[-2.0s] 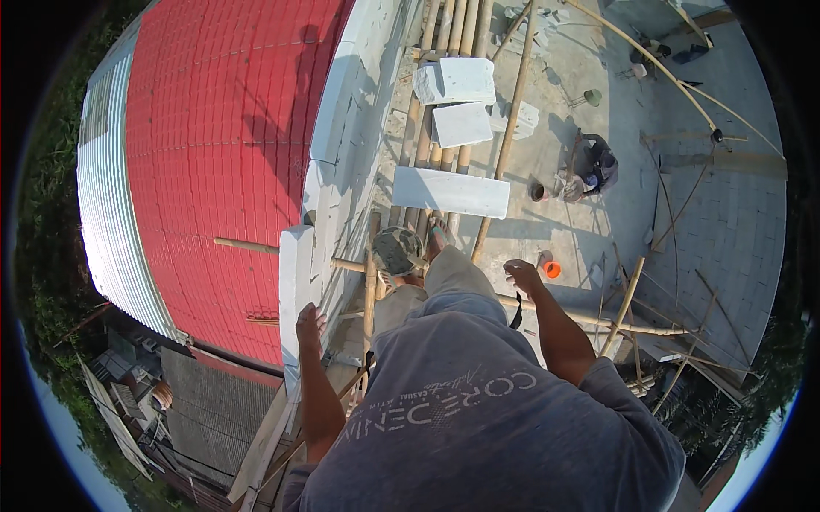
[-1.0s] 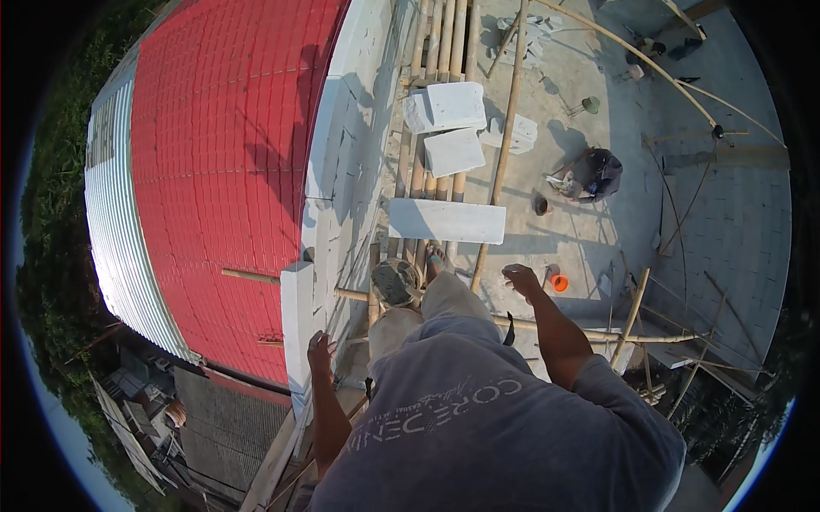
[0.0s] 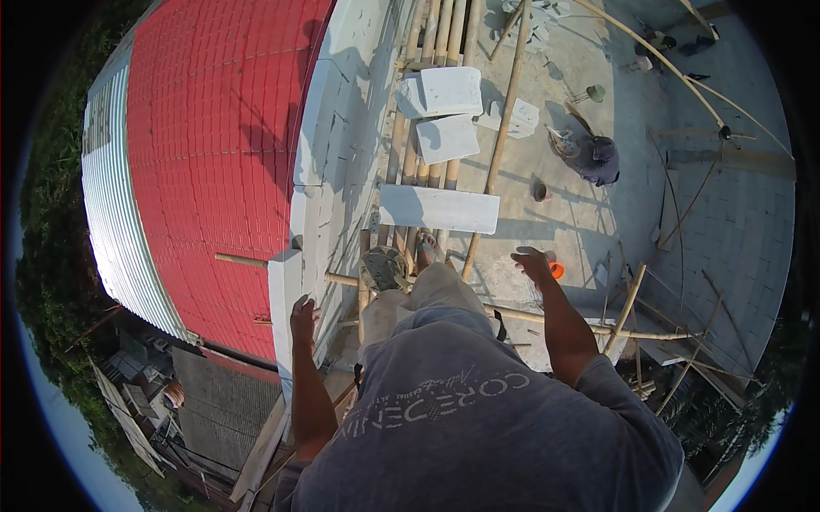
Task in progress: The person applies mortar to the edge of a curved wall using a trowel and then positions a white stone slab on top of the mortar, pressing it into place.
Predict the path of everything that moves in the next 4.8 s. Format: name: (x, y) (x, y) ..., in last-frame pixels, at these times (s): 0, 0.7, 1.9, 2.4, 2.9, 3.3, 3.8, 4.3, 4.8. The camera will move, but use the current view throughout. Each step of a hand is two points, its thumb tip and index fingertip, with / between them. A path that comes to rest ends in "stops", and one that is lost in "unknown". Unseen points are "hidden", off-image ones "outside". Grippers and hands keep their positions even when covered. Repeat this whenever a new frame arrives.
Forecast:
left hand: (310, 298)/(308, 293) (313, 331)/(312, 327) (286, 162)/(282, 160) (291, 109)/(288, 109) (322, 94)/(315, 103) (339, 9)/(335, 16) outside unknown
right hand: (512, 254)/(515, 249) (588, 170)/(591, 161) (515, 169)/(518, 171) (511, 139)/(513, 145) (511, 16)/(514, 22) outside outside outside outside

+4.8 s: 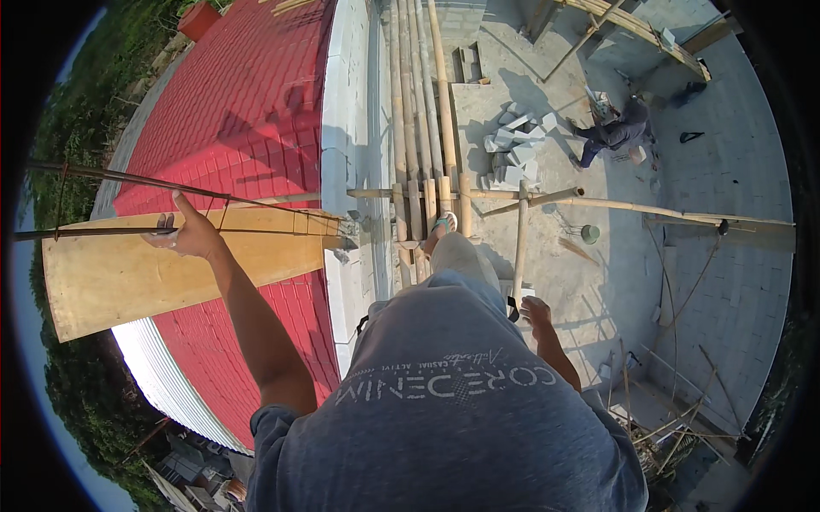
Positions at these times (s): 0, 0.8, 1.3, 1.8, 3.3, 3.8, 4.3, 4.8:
left hand: (183, 182)/(147, 227) (164, 249)/(174, 245) (166, 275)/(181, 271) (188, 305)/(198, 302) (334, 89)/(337, 101) (308, 15)/(307, 22) outside outside
right hand: (523, 294)/(523, 294) (542, 206)/(545, 205) (479, 86)/(482, 85) (473, 109)/(478, 113) outside/(471, 2) (455, 8)/(457, 14) outside outside

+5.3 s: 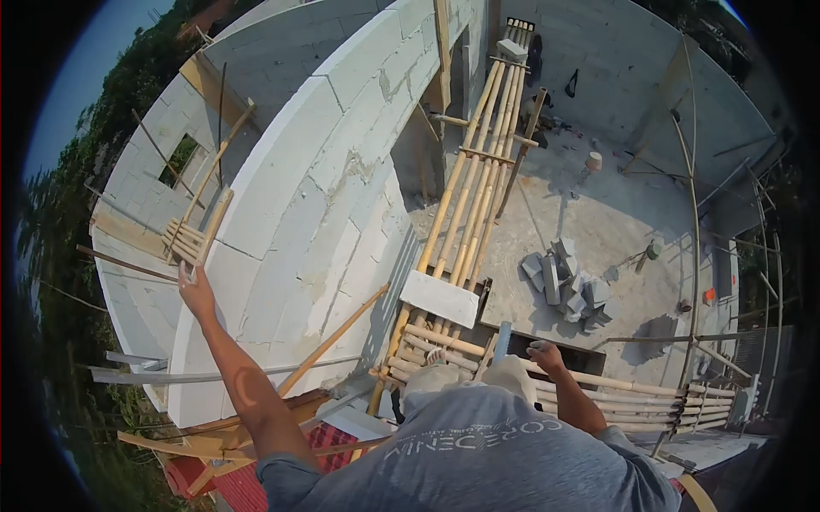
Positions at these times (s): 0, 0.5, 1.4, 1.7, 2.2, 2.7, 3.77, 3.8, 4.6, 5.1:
hatchet with wooden handle: (211, 233) (296, 276) (499, 353) (518, 363) (560, 432) (535, 456) (558, 505) (562, 505) (592, 490) (612, 486)
left hand: (198, 261)/(183, 259) (242, 204)/(232, 193) (492, 321)/(494, 326) (515, 358)/(522, 362) (477, 299)/(488, 271) (470, 321)/(473, 301) (565, 326)/(560, 313) (562, 326)/(557, 313) (629, 327)/(622, 315) (654, 350)/(646, 339)
right hand: (529, 348)/(532, 343) (514, 369)/(520, 366) (504, 346)/(519, 331) (495, 377)/(510, 370) (543, 430)/(536, 428) (517, 455)/(519, 458) (541, 497)/(540, 502) (545, 497)/(544, 502) (580, 484)/(573, 485) (601, 479)/(595, 479)

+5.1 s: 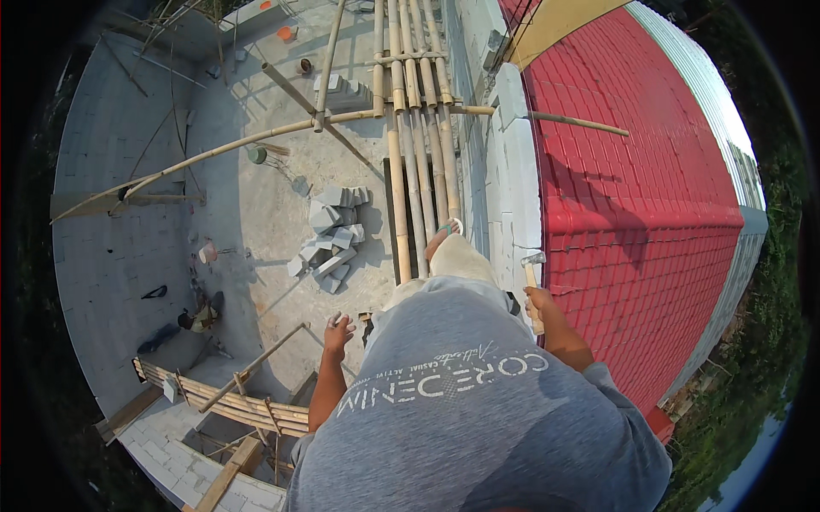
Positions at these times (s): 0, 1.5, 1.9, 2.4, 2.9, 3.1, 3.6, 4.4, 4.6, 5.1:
hatchet with wooden handle: (532, 284) (497, 104) (488, 5) (484, 2) outside outside outside outside outside outside
left hand: (344, 313)/(338, 310) (314, 76)/(310, 82) (313, 42)/(310, 52) (332, 62)/(331, 68) outside outside/(312, 1) outside outside outside outside
right hand: (523, 286)/(524, 291) (488, 99)/(493, 113) (485, 8)/(491, 14) (478, 3)/(482, 7) outside outside outside outside outside outside

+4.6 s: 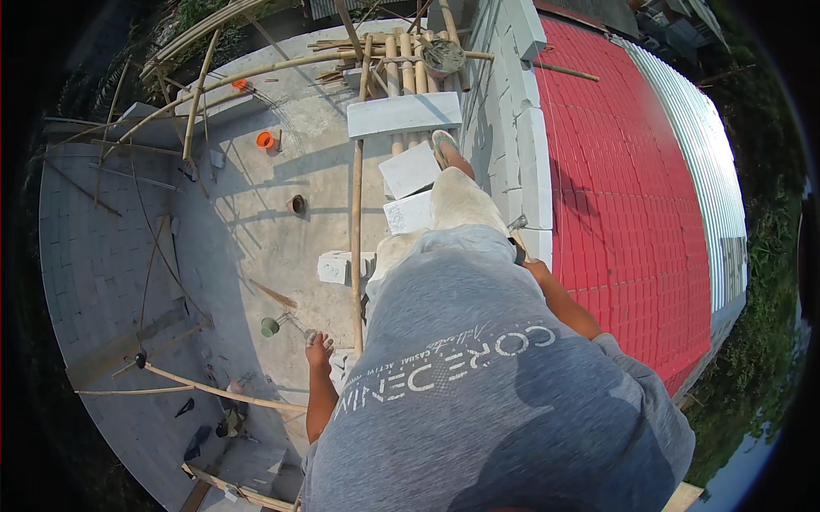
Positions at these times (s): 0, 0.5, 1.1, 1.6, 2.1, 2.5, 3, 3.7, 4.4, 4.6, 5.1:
hatchet with wooden handle: (519, 241) (523, 169) (541, 182) (543, 162) (533, 104) (517, 125) (507, 87) (447, 86) (484, 73) (474, 69) (552, 53)
left hand: (320, 329)/(316, 328) (317, 230)/(310, 234) outside outside outside outside outside outside outside outside (551, 20)/(548, 24)
right hand: (518, 259)/(520, 263) (519, 178)/(525, 181) (538, 189)/(544, 195) (541, 166)/(547, 175) (531, 109)/(536, 118) (503, 119)/(502, 126) (491, 85)/(491, 94) (436, 82)/(430, 91) (472, 66)/(465, 72) (463, 63)/(456, 67) (544, 49)/(551, 61)

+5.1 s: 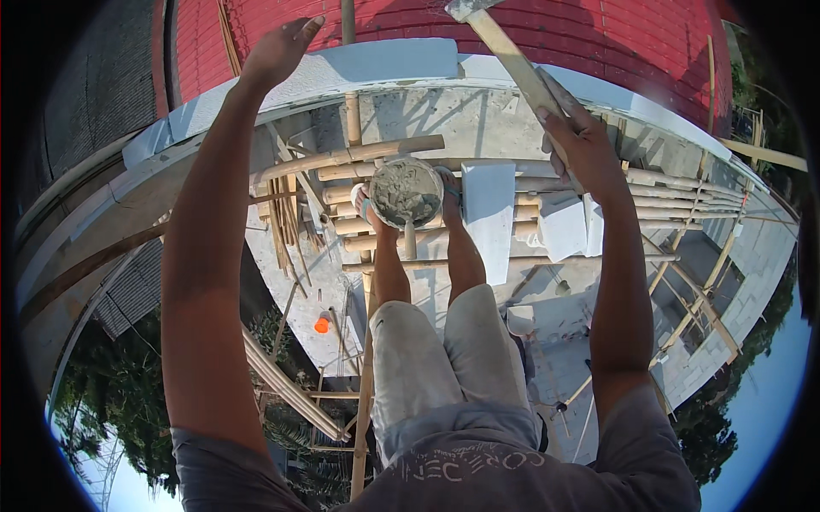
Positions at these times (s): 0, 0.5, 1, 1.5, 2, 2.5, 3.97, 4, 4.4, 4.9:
hatchet with wooden handle: (519, 74) (491, 27) (485, 30) (487, 83) (459, 98) (432, 121) (511, 144) (505, 133) (330, 65) (341, 59)
left hand: (315, 21)/(308, 22) (351, 50)/(323, 51) (352, 47)/(325, 49) (356, 53)/(329, 52) (363, 52)/(332, 55) (354, 44)/(334, 54) (367, 39)/(364, 19) (354, 48)/(347, 29) (324, 232)/(318, 224) (350, 239)/(345, 231)
right hand: (540, 116)/(540, 85) outside outside (482, 117)/(497, 103) (475, 140)/(482, 127) (446, 160)/(455, 157) (501, 181)/(514, 165) (495, 169)/(509, 149) (377, 71)/(362, 46) (386, 67)/(381, 36)

